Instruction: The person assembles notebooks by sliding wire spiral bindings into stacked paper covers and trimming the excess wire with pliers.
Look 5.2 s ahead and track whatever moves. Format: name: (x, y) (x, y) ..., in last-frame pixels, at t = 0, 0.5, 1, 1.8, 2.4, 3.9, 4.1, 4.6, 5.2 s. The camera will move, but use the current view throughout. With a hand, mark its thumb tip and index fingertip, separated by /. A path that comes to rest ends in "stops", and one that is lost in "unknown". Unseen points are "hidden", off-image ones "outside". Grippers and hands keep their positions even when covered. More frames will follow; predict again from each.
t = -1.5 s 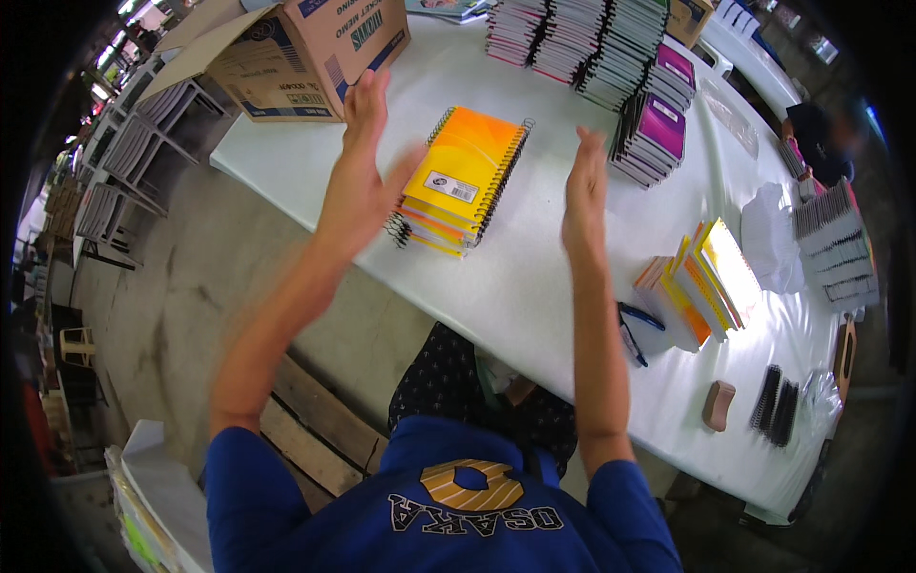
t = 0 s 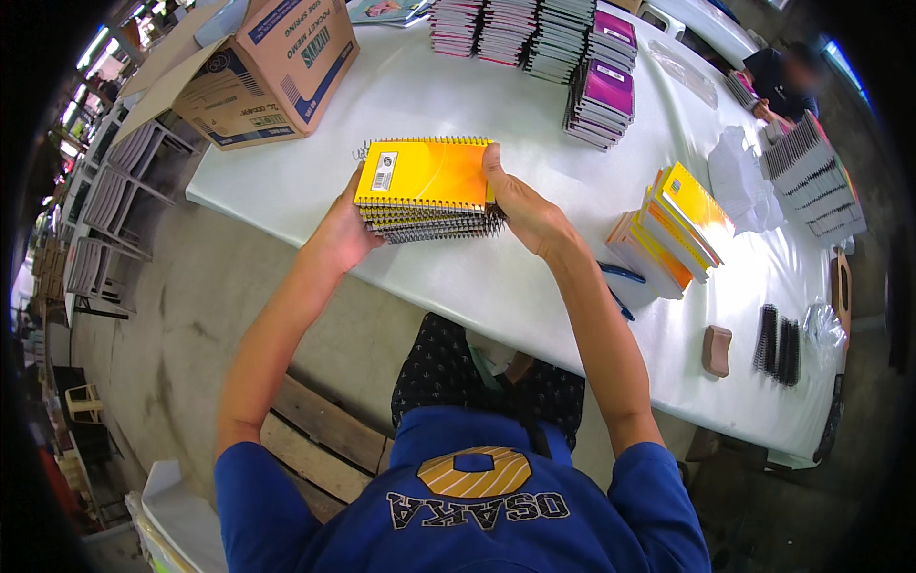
stack of yellow spiral notebooks: (426, 186) (424, 184) (435, 179) (472, 191) (472, 191) (436, 184) stops
blue-handled cutting pliers: (615, 284) (615, 284) (615, 284) (597, 301) (603, 277) (484, 229) (482, 226) (488, 237) (487, 246)
left hand: (361, 154)/(403, 167) (430, 87)/(422, 95) (472, 124)/(455, 95) (493, 294)/(522, 281) (510, 234)/(540, 203) (486, 172)/(551, 167) (485, 175)/(551, 167) (486, 171)/(549, 176) (485, 172)/(549, 184)
right hand: (493, 145)/(466, 173) (363, 283)/(348, 234) (513, 267)/(518, 240) (573, 308)/(597, 275) (592, 268)/(561, 280) (503, 199)/(434, 229) (505, 197)/(436, 226) (509, 208)/(440, 235) (507, 215)/(448, 247)

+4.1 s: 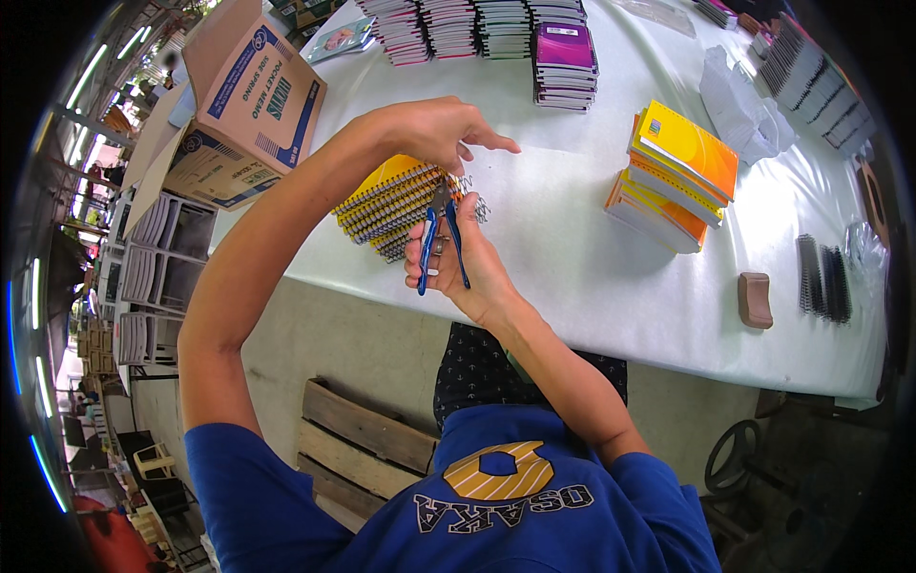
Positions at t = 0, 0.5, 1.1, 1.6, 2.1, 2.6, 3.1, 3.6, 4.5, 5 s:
blue-handled cutting pliers: (441, 229) (451, 238) (454, 248) (457, 256) (452, 259) (456, 259) (472, 248) (474, 260) (471, 254) (488, 271)
left hand: (455, 173)/(520, 146) (454, 169)/(523, 156) (455, 170)/(527, 164) (460, 183)/(524, 177) (462, 194)/(521, 183) (463, 190)/(519, 188) (464, 188)/(516, 193) (466, 197)/(505, 197) (473, 195)/(501, 196) (474, 192)/(495, 199)
right hand: (477, 190)/(419, 236) (484, 200)/(425, 244) (486, 208)/(436, 253) (485, 217)/(437, 265) (480, 221)/(434, 270) (486, 224)/(441, 271) (503, 221)/(461, 269) (502, 227)/(452, 270) (502, 218)/(457, 257) (501, 232)/(486, 275)

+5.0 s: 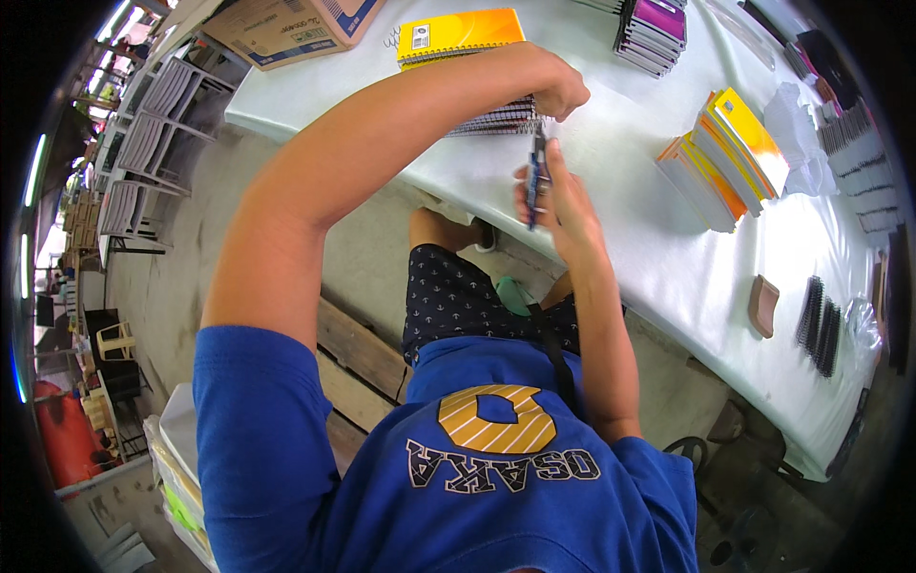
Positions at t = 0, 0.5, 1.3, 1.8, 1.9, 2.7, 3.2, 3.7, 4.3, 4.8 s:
stack of yellow spiral notebooks: (465, 60) (474, 54) (496, 59) (490, 43) (497, 39) (469, 53) (467, 83) (469, 83) (469, 84) (465, 61)
blue-handled cutting pliers: (537, 172) (615, 188) (634, 201) (631, 190) (632, 191) (586, 182) (518, 161) (523, 154) (519, 163) (520, 165)
left hand: (541, 99)/(555, 116) (550, 105)/(558, 110) (582, 116)/(593, 124) (561, 111)/(564, 118) (561, 112)/(564, 116) (537, 116)/(550, 123) (525, 114)/(537, 126) (526, 113)/(539, 121) (528, 108)/(544, 122) (530, 119)/(549, 124)
right hand: (560, 141)/(528, 179) (595, 196)/(625, 174) (626, 216)/(650, 190) (623, 196)/(643, 179) (620, 197)/(643, 180) (602, 184)/(570, 177) (557, 135)/(493, 157) (560, 130)/(499, 151) (553, 138)/(494, 161) (555, 140)/(498, 164)

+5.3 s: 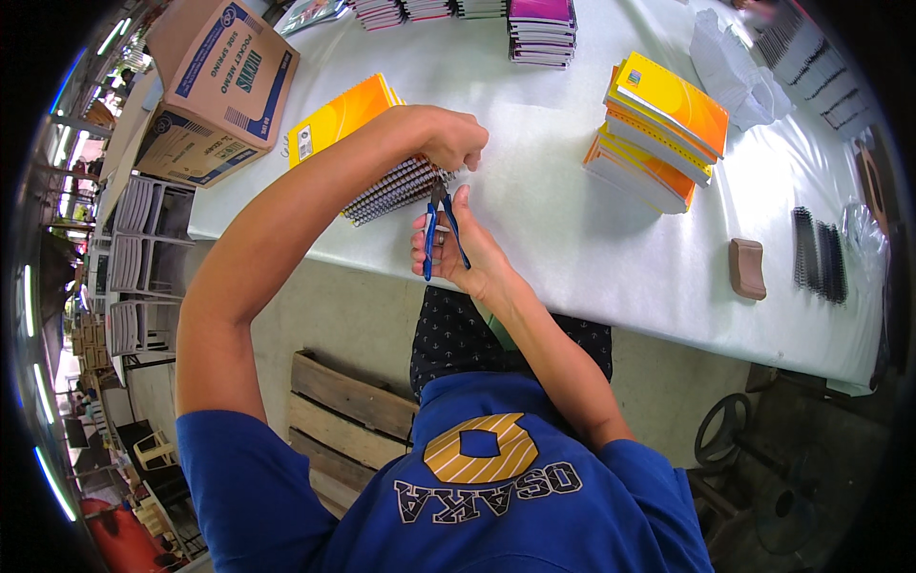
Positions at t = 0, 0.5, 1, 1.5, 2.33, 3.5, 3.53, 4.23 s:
stack of yellow spiral notebooks: (361, 136) (360, 134) (359, 134) (361, 131) (364, 132) (352, 162) (352, 162) (375, 135)
blue-handled cutting pliers: (441, 219) (441, 224) (440, 222) (445, 216) (447, 221) (588, 211) (588, 211) (600, 191)
left hand: (436, 155)/(468, 164) (442, 167)/(467, 166) (447, 166)/(451, 165) (444, 161)/(451, 162) (455, 163)/(462, 165) (367, 236)/(319, 213) (374, 235)/(327, 213) (380, 204)/(350, 176)
right hand: (466, 184)/(419, 227) (466, 189)/(419, 230) (463, 190)/(420, 229) (466, 190)/(430, 230) (462, 191)/(436, 231) (797, 61)/(797, 76) unknown

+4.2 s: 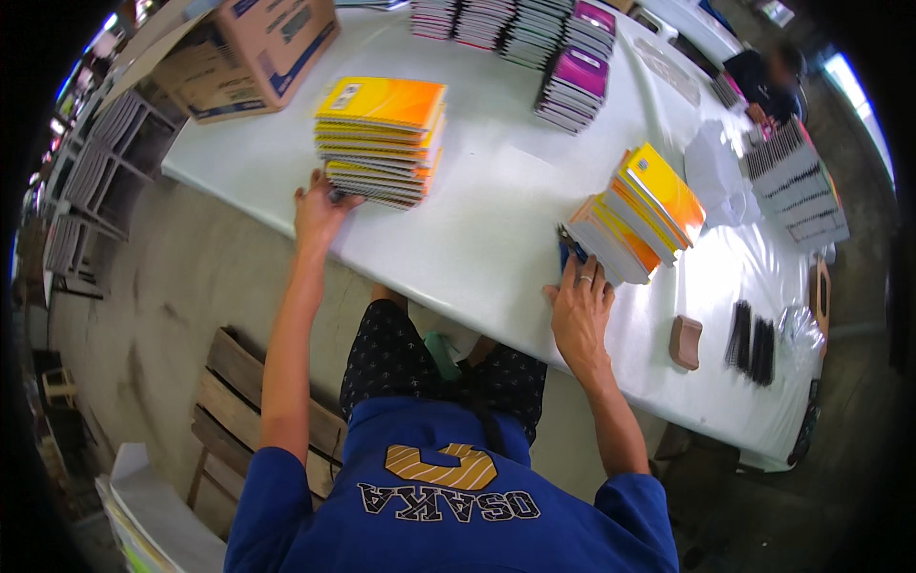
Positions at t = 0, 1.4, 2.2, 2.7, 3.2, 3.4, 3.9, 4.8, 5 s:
blue-handled cutting pliers: (568, 249) (450, 189) (441, 191) (443, 193) (434, 204) (439, 197) (448, 197) stops
left hand: (360, 205)/(340, 168) (403, 201)/(324, 160) unknown
right hand: (558, 285)/(566, 256) (459, 200)/(425, 189) (448, 204)/(424, 191) (453, 207)/(430, 197) (441, 203)/(415, 193) (443, 202)/(418, 197) (464, 222)/(463, 214) (452, 200)/(435, 193) (455, 209)/(455, 199)

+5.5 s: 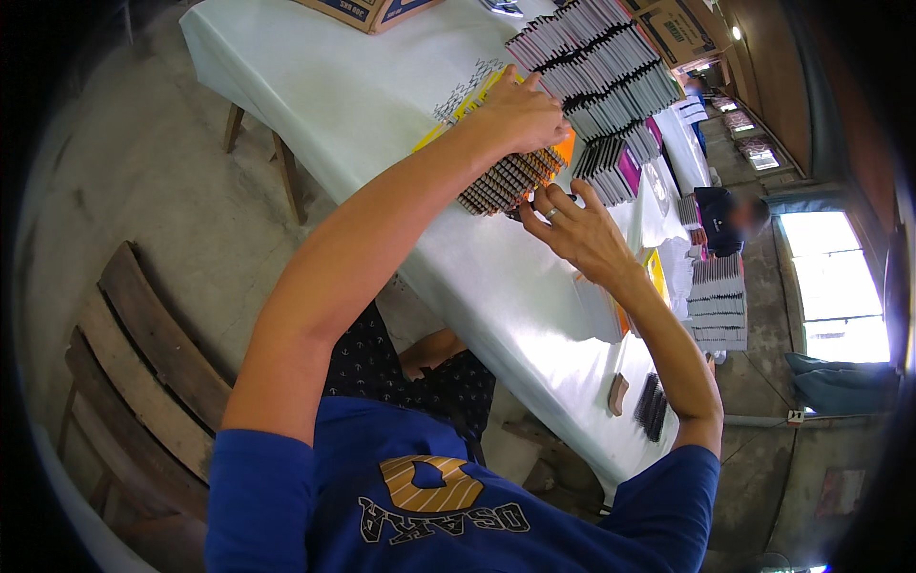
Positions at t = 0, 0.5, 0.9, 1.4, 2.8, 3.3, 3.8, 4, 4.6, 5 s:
blue-handled cutting pliers: (521, 212) (519, 214) (529, 212) (537, 207) (543, 194) (553, 190) (570, 189) (567, 189) (571, 181) (567, 181)
right hand: (553, 224)/(534, 205) (546, 233)/(543, 216) (556, 226)/(540, 208) (568, 216)/(551, 200) (572, 205)/(561, 189) (583, 199)/(568, 181) (585, 209)/(582, 176) (592, 200)/(582, 180) (607, 191)/(589, 169) (603, 194)/(585, 176)

